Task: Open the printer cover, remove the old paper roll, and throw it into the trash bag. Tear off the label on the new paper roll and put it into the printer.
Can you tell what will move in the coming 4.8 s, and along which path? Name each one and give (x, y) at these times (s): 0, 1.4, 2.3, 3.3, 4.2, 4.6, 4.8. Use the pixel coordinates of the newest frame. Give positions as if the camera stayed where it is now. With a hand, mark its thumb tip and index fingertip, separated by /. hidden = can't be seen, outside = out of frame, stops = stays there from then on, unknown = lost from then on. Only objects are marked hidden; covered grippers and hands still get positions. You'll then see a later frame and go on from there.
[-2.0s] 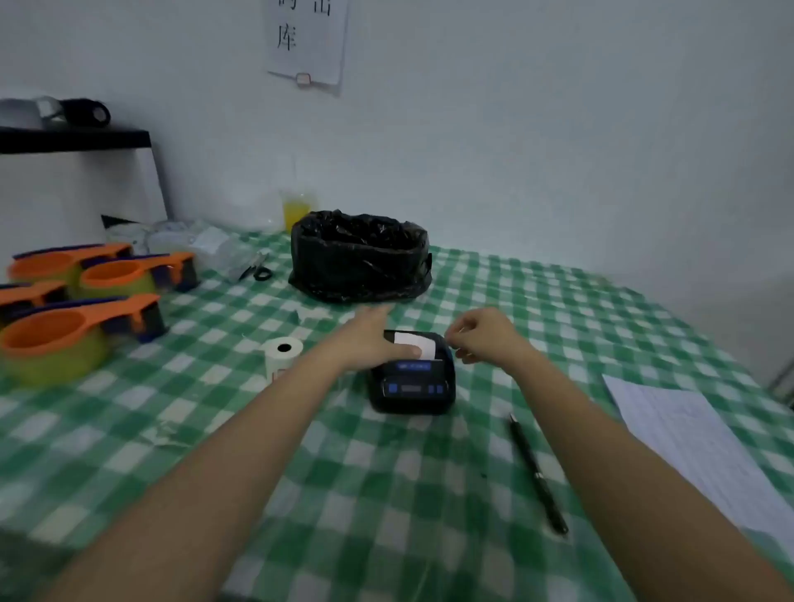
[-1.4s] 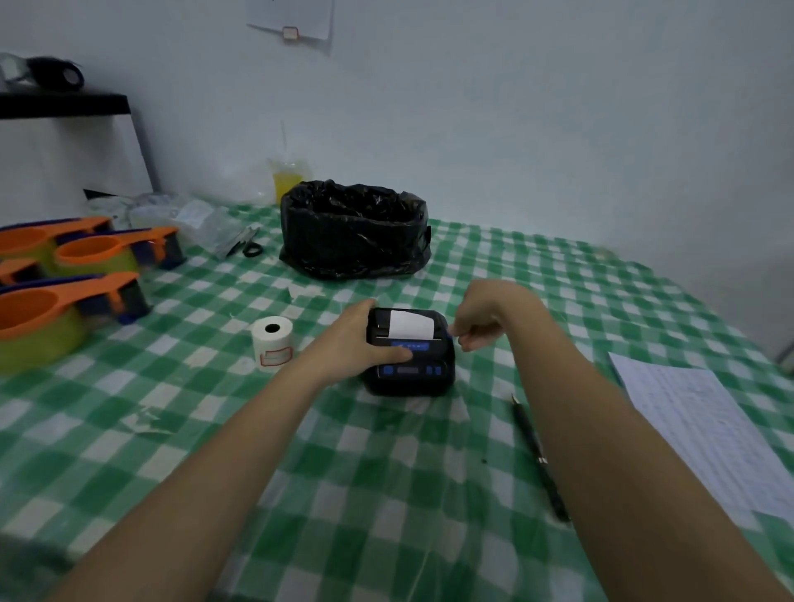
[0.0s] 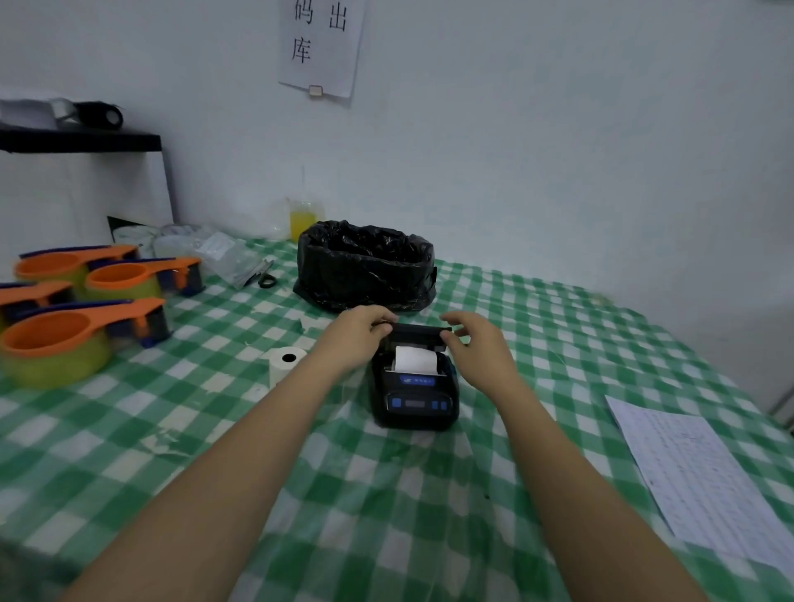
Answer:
old white paper roll: (416, 360) (368, 217) hidden hidden hidden hidden hidden
new white paper roll: (287, 365) (287, 365) (287, 370) (395, 316) (385, 318) (362, 268) (363, 249)
red-bordered label sticker: (290, 384) (290, 384) (287, 387) (398, 308) (397, 306) (397, 230) (385, 224)
left hand: (389, 322)/(397, 316) (373, 217)/(371, 212) (308, 379)/(303, 348) (385, 276)/(391, 308) (377, 284)/(371, 311) (351, 238)/(352, 266) (352, 220)/(351, 246)
right hand: (443, 330)/(439, 318) (413, 229)/(402, 228) (334, 345)/(327, 346) (401, 312)/(390, 298) (407, 293)/(401, 295) (411, 228)/(406, 225) (396, 217)/(398, 213)

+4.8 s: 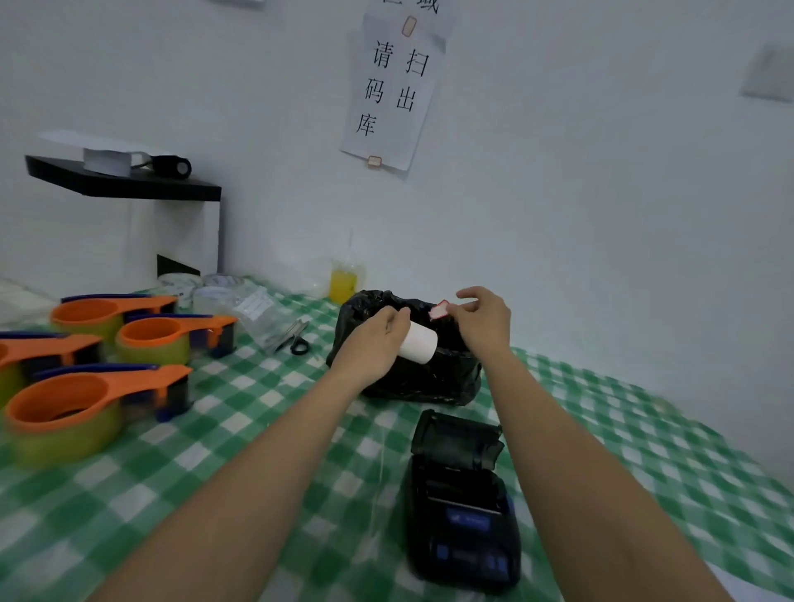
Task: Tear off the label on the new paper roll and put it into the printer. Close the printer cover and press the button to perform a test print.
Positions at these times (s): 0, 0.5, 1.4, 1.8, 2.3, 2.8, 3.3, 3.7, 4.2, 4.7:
new white paper roll: (417, 343) (428, 350) (459, 424) (470, 441) (470, 465) (456, 482) (450, 484) (453, 486) (463, 487) (463, 491)
left hand: (408, 307)/(402, 334) (420, 317)/(413, 347) (467, 452)/(462, 401) (471, 469)/(473, 420) (445, 433)/(449, 407) (440, 425)/(450, 409) (438, 429)/(447, 407) (437, 433)/(448, 409) (436, 440)/(450, 417) (449, 515)/(448, 469)
right hand: (452, 303)/(454, 298) (452, 309)/(444, 316) (473, 439)/(475, 409) (484, 460)/(482, 425) (478, 482)/(481, 451) (467, 501)/(463, 475) (466, 486)/(460, 490) (473, 477)/(464, 479) (481, 469)/(473, 473) (477, 473)/(468, 477)

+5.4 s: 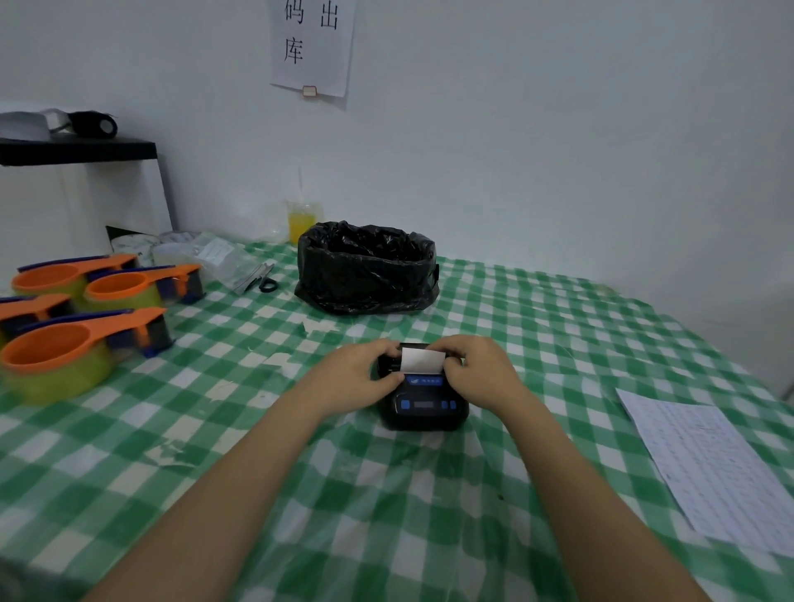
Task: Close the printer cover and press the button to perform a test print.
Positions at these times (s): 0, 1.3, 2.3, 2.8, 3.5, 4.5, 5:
left hand: (403, 374)/(406, 353) (408, 400)/(392, 346) (407, 404)/(383, 349) stops
right hand: (455, 360)/(424, 349) (448, 379)/(437, 354) (452, 393)/(444, 352) (452, 395)/(445, 352) (452, 394)/(445, 352) (464, 394)/(458, 376) (461, 397)/(457, 382)

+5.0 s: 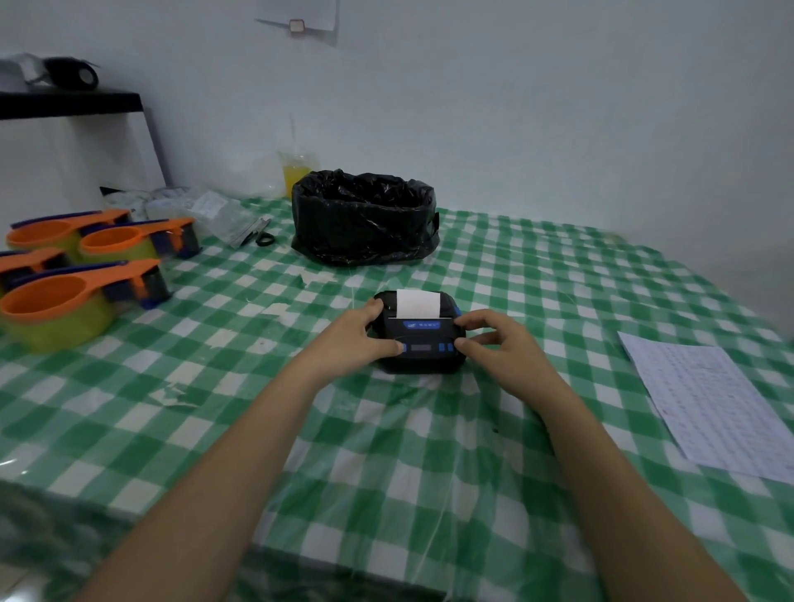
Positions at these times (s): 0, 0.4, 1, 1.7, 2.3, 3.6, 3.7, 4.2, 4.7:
left hand: (402, 346)/(384, 296) (403, 345)/(382, 295) (403, 347)/(385, 297) (394, 330)/(377, 292) stops

